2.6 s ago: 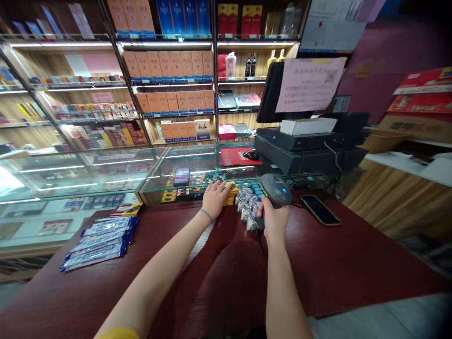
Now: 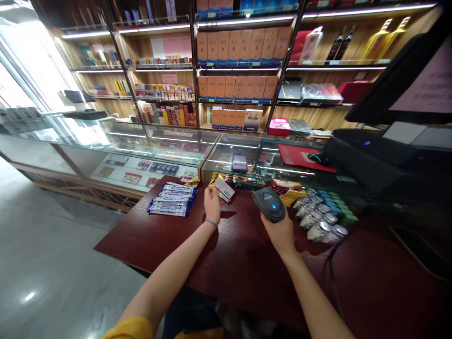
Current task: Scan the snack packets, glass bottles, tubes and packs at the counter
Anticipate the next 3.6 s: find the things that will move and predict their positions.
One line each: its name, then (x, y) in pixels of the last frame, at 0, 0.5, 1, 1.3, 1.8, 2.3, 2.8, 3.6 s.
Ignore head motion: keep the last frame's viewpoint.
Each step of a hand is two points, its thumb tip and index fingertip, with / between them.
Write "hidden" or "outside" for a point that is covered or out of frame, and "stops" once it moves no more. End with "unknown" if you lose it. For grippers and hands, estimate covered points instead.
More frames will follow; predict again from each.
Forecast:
gray handheld barcode scanner: (269, 204) (252, 210) (252, 211) (266, 205) (336, 198) (378, 204) (386, 208) (386, 209)
red and yellow snack packet: (223, 189) (223, 193) (223, 192) (226, 191) (235, 185) (294, 184) (298, 187) (299, 187)
left hand: (216, 188)/(216, 188) (221, 195)/(215, 196) (223, 196)/(216, 195) (226, 196)/(220, 191) (235, 185)/(231, 183) (283, 188)/(289, 184) (292, 193)/(302, 189) (293, 191)/(301, 188)
right hand: (262, 213)/(269, 203) (253, 222)/(258, 209) (253, 224)/(256, 213) (263, 216)/(268, 205) (320, 204)/(322, 214) (352, 207)/(352, 217) (359, 208)/(359, 220) (360, 208)/(360, 220)

